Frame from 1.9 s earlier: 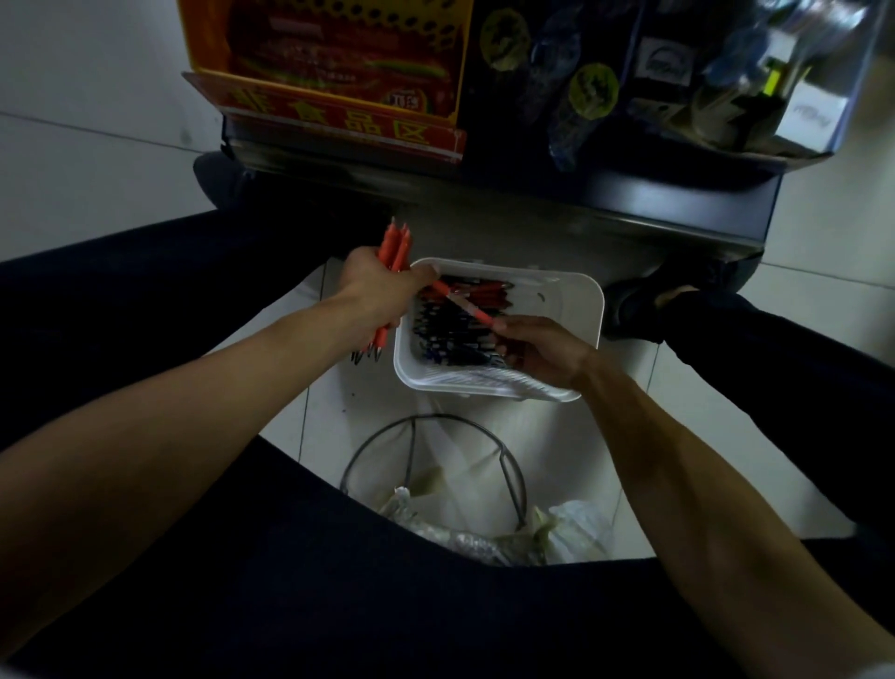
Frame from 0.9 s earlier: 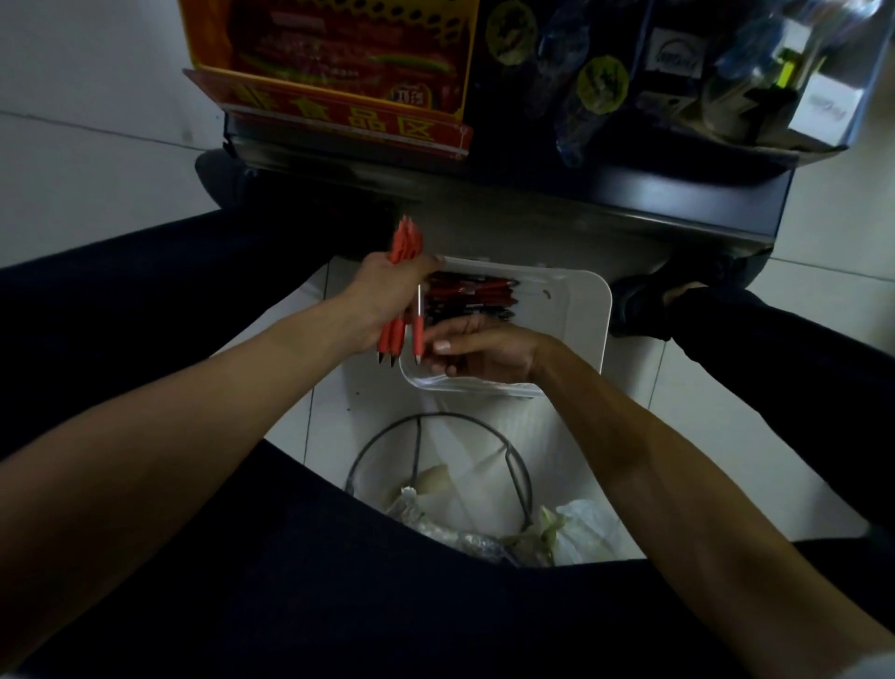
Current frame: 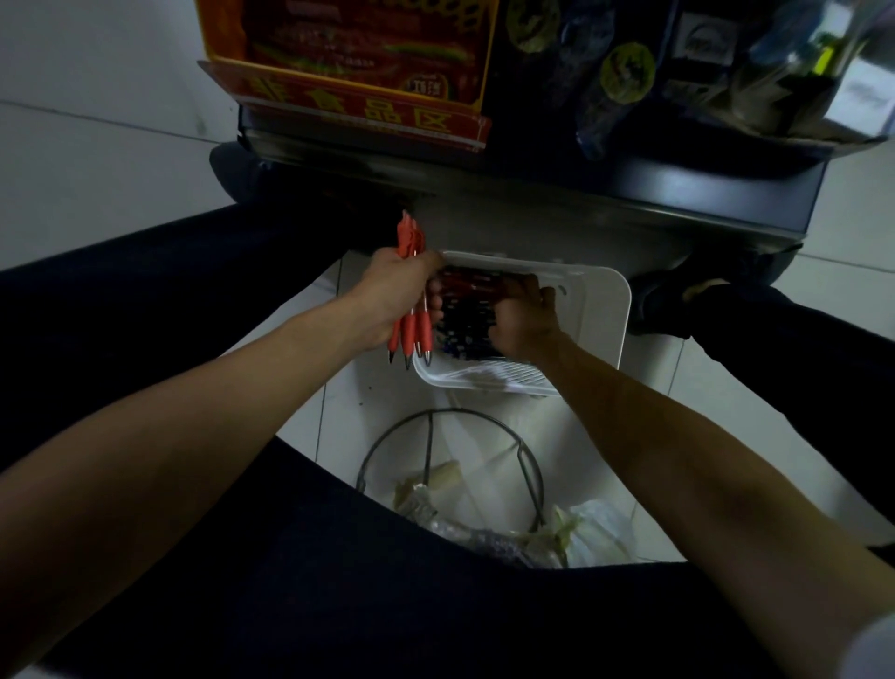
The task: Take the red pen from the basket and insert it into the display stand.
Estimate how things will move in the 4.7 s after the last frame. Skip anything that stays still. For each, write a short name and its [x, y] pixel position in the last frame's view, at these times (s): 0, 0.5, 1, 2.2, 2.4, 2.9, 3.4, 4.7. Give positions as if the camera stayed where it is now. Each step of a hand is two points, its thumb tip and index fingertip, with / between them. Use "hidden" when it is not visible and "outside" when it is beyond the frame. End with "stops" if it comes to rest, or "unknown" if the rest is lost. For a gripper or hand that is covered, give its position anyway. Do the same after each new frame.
bunch of orange-red pens: [411, 290] [405, 286] [412, 287] [490, 113] [507, 32] outside hidden hidden
orange-red pen: hidden [467, 315] [442, 291] hidden hidden hidden hidden hidden
left hand: [443, 259]/[441, 270] [453, 268]/[430, 274] [472, 275]/[451, 280] [553, 111]/[508, 156] [584, 42]/[546, 85] outside unknown
right hand: [497, 331]/[495, 290] [480, 345]/[494, 324] [443, 335]/[441, 322] [587, 86]/[559, 83] [606, 14]/[561, 9] outside unknown

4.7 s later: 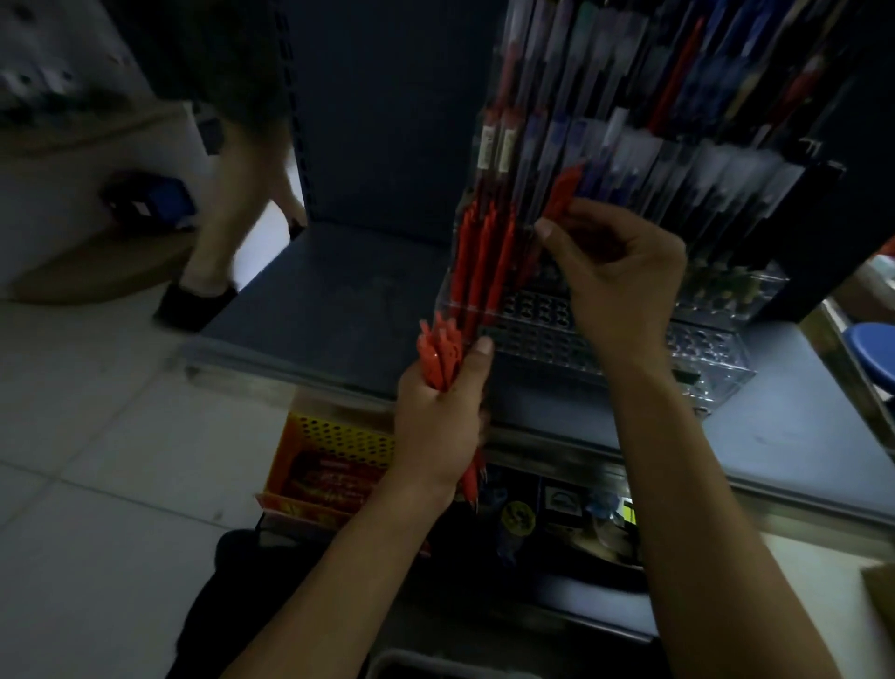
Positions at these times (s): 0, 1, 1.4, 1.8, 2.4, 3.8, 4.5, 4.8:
bunch of orange-red pens: [447, 385] [463, 411] [475, 413] [471, 411] [470, 420] stops
orange-red pen: [545, 231] [517, 259] [517, 259] [517, 259] [517, 259] hidden hidden hidden
orange-red pen: hidden hidden [499, 377] [503, 345] [554, 243] [522, 260] stops
orange-red pen: hidden hidden hidden hidden hidden hidden [488, 373] [528, 281]
left hand: [486, 342]/[471, 383] [512, 370]/[504, 382] [533, 381]/[501, 414] [528, 371]/[515, 383] [528, 377]/[481, 411] [531, 384]/[496, 419] [536, 389]/[514, 415] [536, 388]/[490, 414]
right hand: [545, 220]/[565, 204] [471, 340]/[479, 350] [503, 298]/[509, 312] [507, 299]/[502, 290] [584, 198]/[598, 177] [507, 281]/[527, 293] [499, 339]/[492, 327] [555, 248]/[549, 229]

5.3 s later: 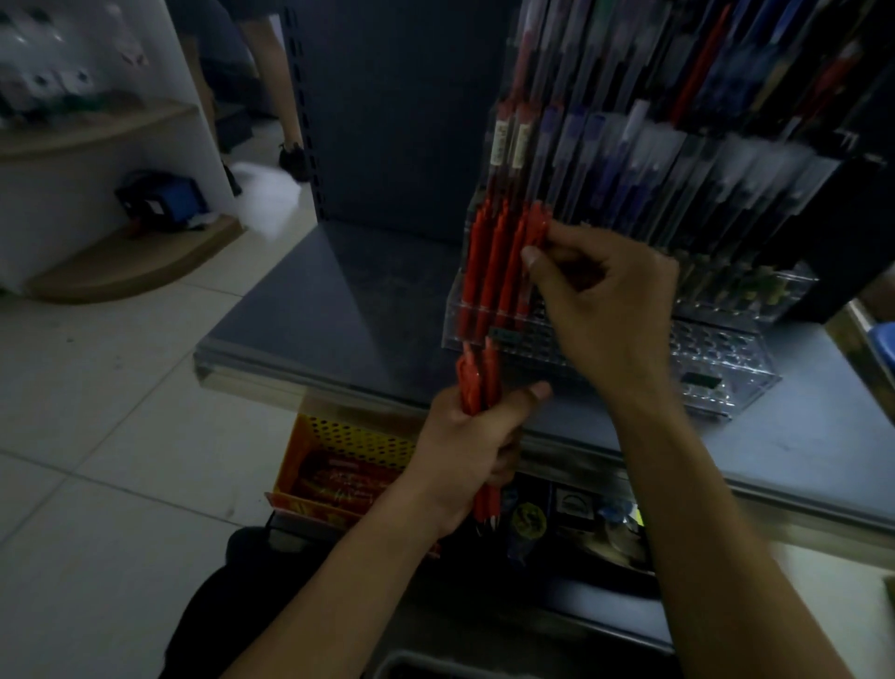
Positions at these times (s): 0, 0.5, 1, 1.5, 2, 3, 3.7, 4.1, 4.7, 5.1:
bunch of orange-red pens: [482, 424] [481, 425] [490, 431] [500, 433] [503, 432] [501, 432] [508, 425] [507, 432] hidden hidden
orange-red pen: hidden hidden hidden [536, 362] [598, 260] [557, 258] [562, 259] [562, 259] [562, 259] hidden
orange-red pen: hidden hidden hidden hidden hidden hidden hidden [527, 364] [589, 242] [560, 262]
left hand: [545, 392]/[494, 418] [519, 368]/[493, 415] [530, 374]/[508, 418] [557, 378]/[533, 423] [556, 377]/[550, 415] [556, 379]/[534, 428] [571, 417]/[556, 433] [559, 398]/[529, 425] [552, 388]/[511, 425] [535, 386]/[519, 419]
right hand: [538, 240]/[541, 217] [533, 262]/[546, 256] [502, 348]/[503, 364] [538, 320]/[539, 321] [619, 236]/[643, 219] [565, 257]/[567, 247] [519, 380]/[518, 384] [532, 346]/[525, 325] [604, 229]/[614, 183] [559, 263]/[573, 219]

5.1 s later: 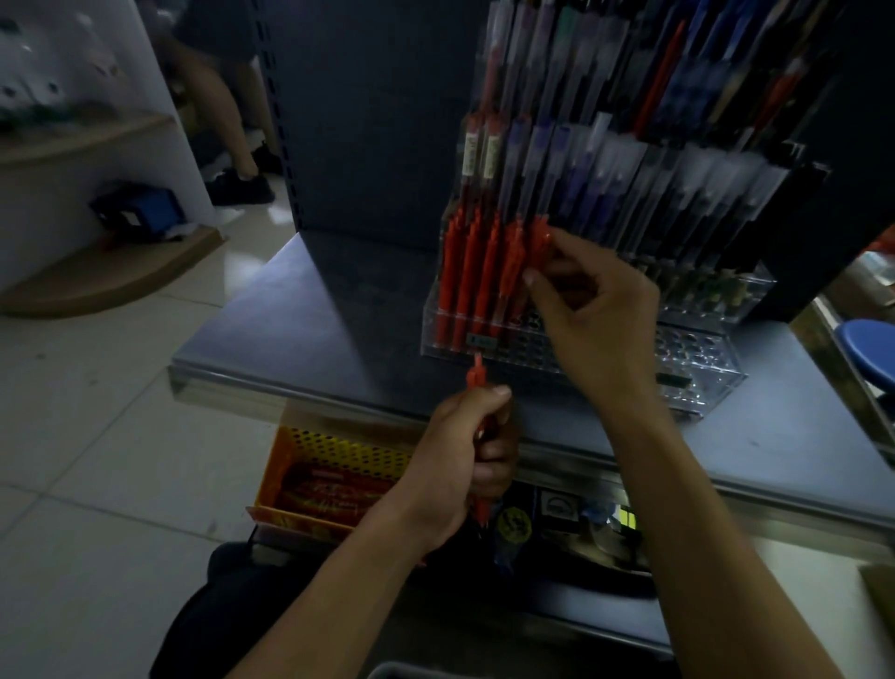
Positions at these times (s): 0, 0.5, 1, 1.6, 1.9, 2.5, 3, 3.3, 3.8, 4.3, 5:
orange-red pen: [480, 438] [493, 437] [527, 388] [588, 251] [544, 276] [523, 289] [523, 289] [523, 289] hidden hidden hidden
left hand: [510, 391]/[495, 424] [490, 407]/[510, 397] [516, 396]/[516, 404] [517, 398]/[509, 404] [512, 397]/[504, 410] [483, 391]/[497, 403] [518, 478]/[489, 377] [512, 560]/[497, 459] [498, 651]/[503, 559] [456, 653]/[480, 649] [401, 637]/[434, 674]
right hand: [531, 270]/[543, 227] [493, 331]/[505, 334] [555, 309]/[551, 314] [618, 230]/[648, 199] [562, 253]/[581, 223] [535, 289]/[559, 234] [522, 452]/[566, 361] [523, 542]/[564, 447] [505, 631]/[530, 544] outside/[498, 669] outside

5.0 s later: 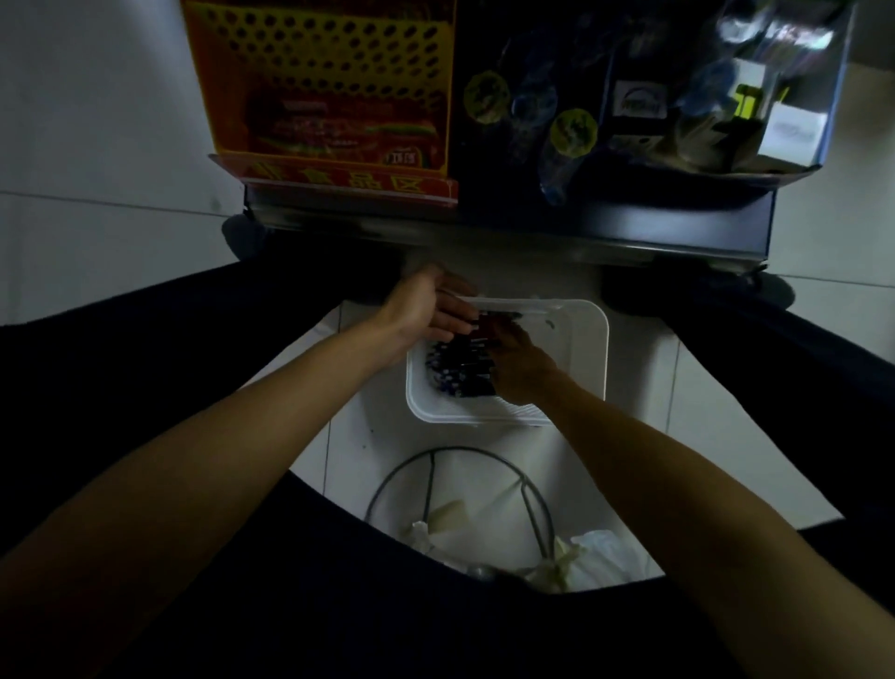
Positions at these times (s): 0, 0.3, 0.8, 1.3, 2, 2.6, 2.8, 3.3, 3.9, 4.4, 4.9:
red pen with grey band: hidden hidden [471, 353] [427, 332] [393, 307] [396, 315] [395, 314] hidden hidden hidden hidden
left hand: [436, 269]/[477, 296] [429, 271]/[469, 298] [418, 279]/[450, 306] [445, 305]/[462, 329] [413, 287]/[426, 301] [428, 298]/[427, 311] [446, 320]/[433, 314] [423, 295]/[425, 308] [430, 310]/[424, 319] stops
right hand: [483, 381]/[476, 335] [488, 380]/[488, 324] [509, 380]/[495, 377] [450, 380]/[456, 368] [464, 371]/[472, 347] [488, 363]/[476, 360] [463, 376]/[480, 352] [476, 343]/[473, 335] [472, 376]/[475, 344] [478, 374]/[481, 333] [478, 389]/[480, 369]

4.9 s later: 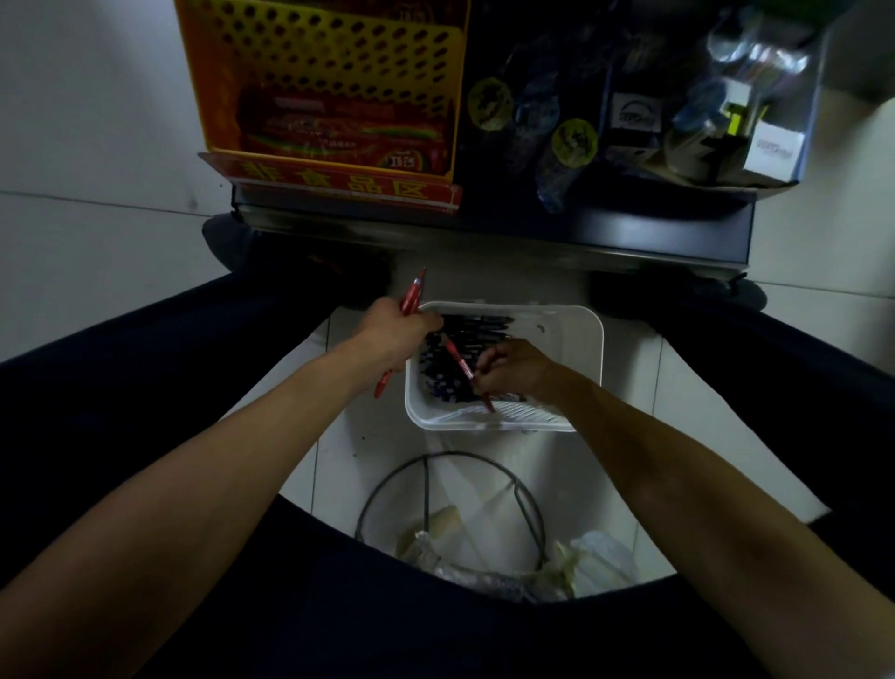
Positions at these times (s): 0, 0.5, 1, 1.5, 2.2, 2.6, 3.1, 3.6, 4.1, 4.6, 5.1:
bunch of red pens with grey bands: [400, 333] [406, 314] [439, 264] [499, 180] outside hidden hidden hidden outside outside outside
red pen with grey band: [467, 371] [419, 328] hidden hidden hidden hidden hidden hidden hidden hidden hidden
red pen with grey band: hidden hidden hidden hidden [720, 55] outside hidden hidden hidden hidden hidden
left hand: [438, 318]/[423, 327] [442, 304]/[429, 319] [476, 227]/[452, 270] [556, 144]/[509, 206] outside/[700, 14] unknown
right hand: [477, 395]/[479, 376] [437, 356]/[436, 341] [500, 307]/[516, 314] [566, 231]/[583, 247] [744, 29]/outside unknown

